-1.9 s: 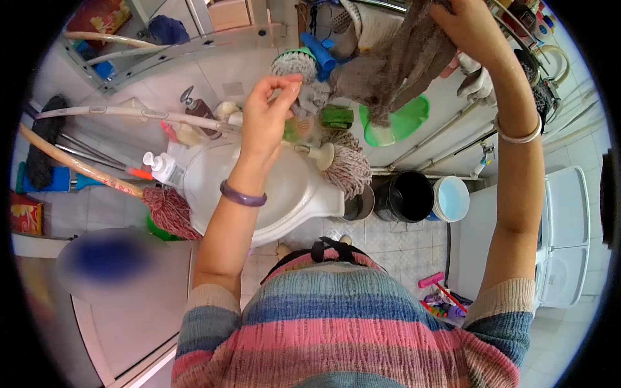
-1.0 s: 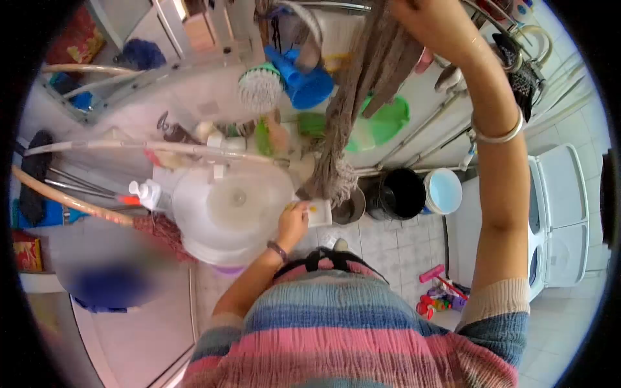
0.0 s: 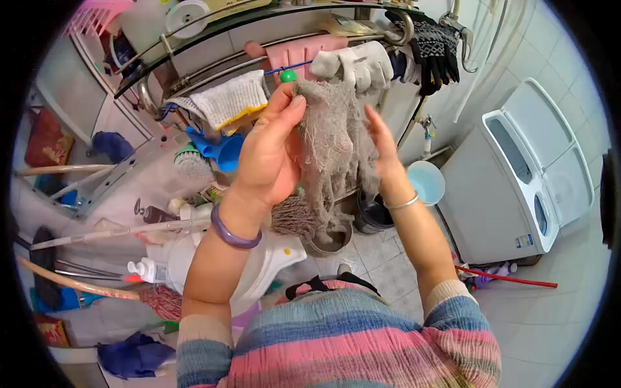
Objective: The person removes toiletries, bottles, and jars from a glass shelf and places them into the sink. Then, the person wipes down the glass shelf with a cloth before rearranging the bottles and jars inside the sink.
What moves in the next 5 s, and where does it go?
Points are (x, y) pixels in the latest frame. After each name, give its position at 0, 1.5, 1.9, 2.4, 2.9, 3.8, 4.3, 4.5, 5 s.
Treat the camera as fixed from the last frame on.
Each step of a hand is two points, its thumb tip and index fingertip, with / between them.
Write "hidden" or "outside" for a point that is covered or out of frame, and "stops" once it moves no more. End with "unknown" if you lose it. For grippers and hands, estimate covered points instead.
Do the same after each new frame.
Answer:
gray cleaning cloth: (332, 150) (239, 68) (204, 102) (214, 94) (209, 99) (195, 70) (203, 83) (217, 92) (218, 100)
pale green mug holding combs and toothbrushes: (160, 24) (173, 1) (138, 19) (138, 20) (135, 12) hidden hidden (74, 215) (149, 273)
left hand: (292, 103)/(304, 81) outside (122, 14)/(121, 11) (121, 27)/(118, 10) outside unknown
right hand: (363, 111)/(336, 114) (234, 63)/(227, 40) (193, 68)/(221, 77) (235, 76)/(244, 77) (217, 62)/(231, 79) (153, 40)/(161, 34) (144, 77)/(169, 42) (155, 67)/(156, 42) (152, 68)/(179, 40)

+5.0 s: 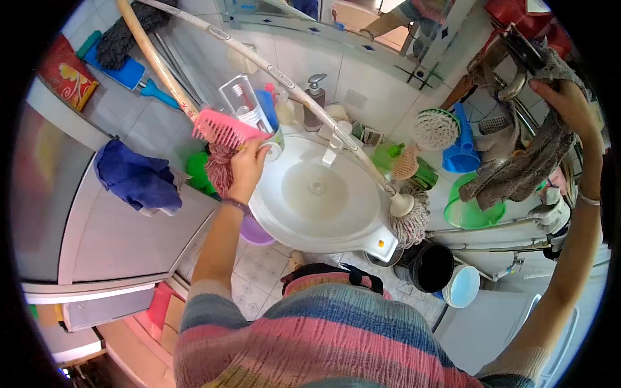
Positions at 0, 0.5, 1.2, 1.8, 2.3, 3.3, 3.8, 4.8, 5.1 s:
gray cleaning cloth: (529, 155) (534, 155) (532, 157) (532, 159) (534, 157) (546, 148) (550, 145) (551, 139) (546, 133)
pale green mug holding combs and toothbrushes: (264, 141) (277, 131) (283, 132) (280, 131) (278, 129) (319, 125) hidden hidden hidden
left hand: (267, 148)/(264, 141) (283, 135)/(280, 130) (301, 138)/(294, 139) (300, 138)/(294, 140) (302, 141)/(296, 141) (429, 76)/(427, 42) (504, 11)/outside (537, 32)/outside (543, 34)/(523, 4)
right hand: (530, 76)/(548, 89) (531, 81)/(551, 94) (530, 80)/(546, 85) (531, 80)/(546, 84) (531, 79)/(544, 82) (534, 90)/(539, 90) (552, 52)/(538, 61) (554, 60)/(543, 53) (555, 58)/(545, 54)

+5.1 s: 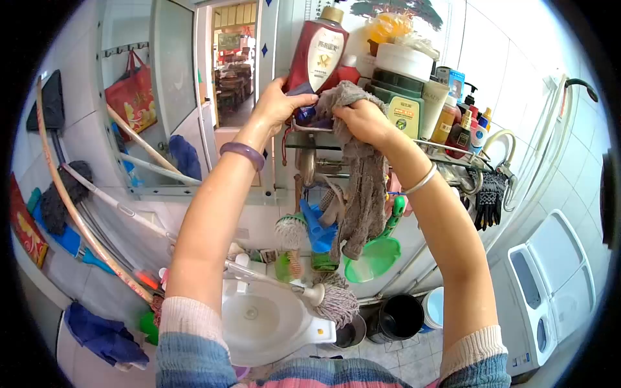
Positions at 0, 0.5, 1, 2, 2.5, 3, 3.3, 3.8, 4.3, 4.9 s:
gray cleaning cloth: (363, 170) (360, 150) (354, 168) (352, 182) (350, 175) (351, 178) (349, 176) stops
large red shampoo pump bottle: (316, 60) (258, 48) (252, 103) (234, 135) (196, 178) (187, 189) (190, 189) (187, 194) (187, 200) (189, 204)
blue sachet: (302, 91) (264, 78) (251, 147) (237, 182) (207, 226) (200, 236) (203, 236) (201, 241) (202, 247) (204, 252)
blue sachet: (306, 114) (342, 98) (306, 122) hidden hidden hidden (303, 126) (303, 125) hidden hidden
left hand: (318, 97)/(303, 80) (267, 66)/(255, 52) (254, 133)/(252, 106) (240, 176)/(239, 140) (205, 220)/(201, 183) (199, 231)/(195, 192) (201, 230)/(197, 192) (199, 236)/(196, 198) (199, 240)/(195, 203) (200, 246)/(197, 208)
right hand: (334, 108)/(333, 109) (353, 64)/(352, 67) (305, 112)/(317, 113) (278, 115)/(301, 122) (283, 108)/(302, 115) (304, 107)/(314, 121) (296, 115)/(314, 122) (285, 105)/(299, 120) (284, 110)/(304, 117) (298, 108)/(313, 117)

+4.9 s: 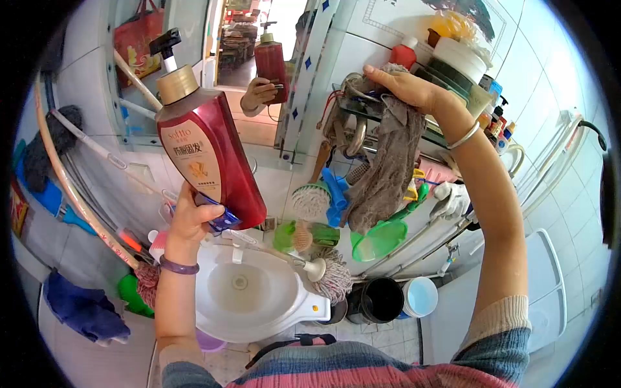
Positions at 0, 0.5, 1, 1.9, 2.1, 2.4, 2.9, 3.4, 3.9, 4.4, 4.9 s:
gray cleaning cloth: (391, 155) (390, 154) (389, 156) (390, 159) (389, 157) (389, 157) (386, 156) (389, 162) (452, 212) (364, 282) (318, 296)
large red shampoo pump bottle: (210, 157) (219, 162) (210, 161) (205, 162) (208, 162) (207, 163) (219, 157) (206, 179) (185, 200) (165, 230) (159, 247)
blue sachet: (220, 217) (230, 220) (222, 220) (219, 222) (221, 221) (222, 222) (235, 219) (223, 232) (206, 251) (189, 280) (184, 294)
blue sachet: hidden hidden hidden (378, 94) (381, 92) (385, 88) (393, 82) (403, 76) (391, 182) (374, 256) hidden
small round jar with dark lid: hidden hidden hidden (247, 165) (248, 167) (252, 171) (267, 169) (249, 186) (229, 199) (206, 222) (195, 237)
left hand: (219, 210)/(215, 163) (230, 214)/(224, 164) (222, 213)/(218, 162) (219, 214)/(216, 162) (220, 213)/(217, 156) (221, 215)/(219, 158) (231, 210)/(223, 164) (222, 224)/(216, 181) (200, 241)/(191, 198) (181, 274)/(169, 237) (175, 287)/(163, 250)
right hand: (363, 73)/(365, 87) (353, 78)/(366, 86) (345, 73)/(352, 89) (377, 78)/(378, 89) (369, 85)/(380, 93) (350, 87)/(368, 94) (367, 79)/(379, 89) (425, 57)/(414, 62) (533, 141)/(514, 122) (376, 234)/(368, 243) (302, 289)/(317, 288)

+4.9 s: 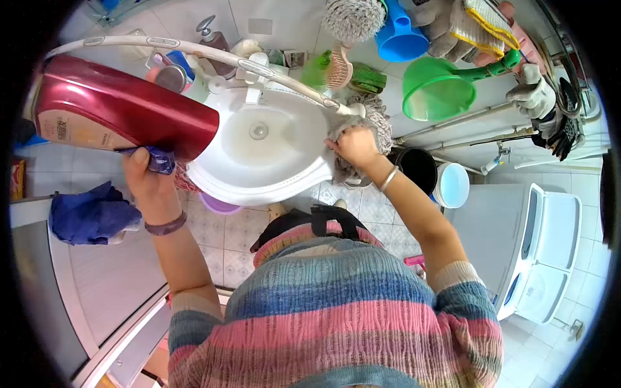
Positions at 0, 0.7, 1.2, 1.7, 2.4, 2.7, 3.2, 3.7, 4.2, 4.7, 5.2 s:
gray cleaning cloth: (347, 155) (343, 154) (341, 156) (353, 143) stops
large red shampoo pump bottle: (121, 109) (115, 119) (112, 124) (86, 201) (93, 230) (95, 231) (100, 242) (111, 253) (110, 246) stops
blue sachet: (157, 160) (150, 166) (147, 168) (123, 232) (121, 249) (125, 250) (130, 261) (147, 269) (145, 260) (145, 263) (143, 264)
small round jar with dark lid: (170, 80) (160, 88) (156, 90) (116, 168) (115, 199) (116, 199) (120, 212) (131, 216) (129, 209) (128, 212) (125, 216)
metal sink drain stopper: (258, 130) (258, 130) (258, 130) (258, 130) (252, 131) hidden hidden hidden hidden (274, 125) (266, 125)
left hand: (139, 154)/(134, 111) (130, 163)/(124, 125) (129, 167)/(124, 130) (108, 226)/(97, 184) (109, 246)/(102, 210) (112, 245)/(99, 213) (120, 255)/(109, 224) (137, 270)/(120, 247) (135, 259)/(112, 231) (136, 264)/(109, 233) (133, 263)/(107, 235)
right hand: (328, 144)/(346, 144) (344, 166)/(343, 162) (337, 168)/(336, 159) (276, 146)/(275, 128) (263, 145)/(257, 134) (267, 146)/(260, 136) (261, 136)/(261, 125) (280, 123)/(283, 118) (283, 127)/(284, 122) (282, 124)/(284, 119) (269, 125)/(273, 118)

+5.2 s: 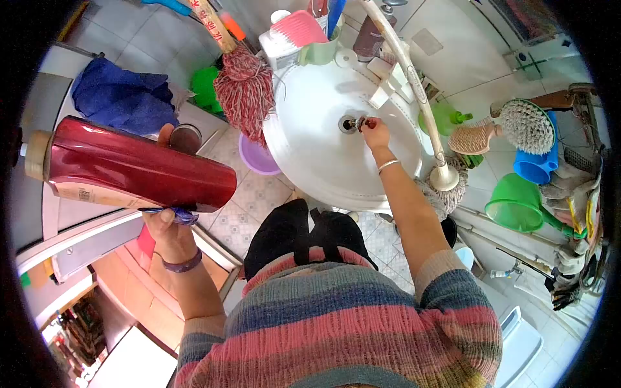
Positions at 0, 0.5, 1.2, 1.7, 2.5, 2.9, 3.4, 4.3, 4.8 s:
large red shampoo pump bottle: (136, 170) (135, 175) (137, 177) (138, 177) (258, 105) (329, 103) (334, 110) (342, 91) (341, 92)
blue sachet: (179, 214) (176, 217) (176, 219) (177, 219) (275, 163) (323, 133) (330, 137) (342, 144) (342, 144)
metal sink drain stopper: (362, 124) (351, 121) (347, 123) (347, 122) hidden hidden hidden hidden (367, 123)
left hand: (171, 212)/(142, 146) (163, 216)/(144, 168) (165, 216)/(147, 170) (170, 213)/(149, 166) (279, 157)/(259, 112) (325, 133)/(319, 105) (333, 129)/(329, 110) (331, 121)/(326, 91) (326, 124)/(317, 101)
right hand: (362, 125)/(368, 121) (354, 123)/(359, 117) (350, 123)/(356, 119) (351, 124)/(356, 119) (301, 123)/(290, 88) (328, 130)/(330, 98) (334, 127)/(338, 101) (343, 115)/(350, 92) (382, 174)/(388, 154)

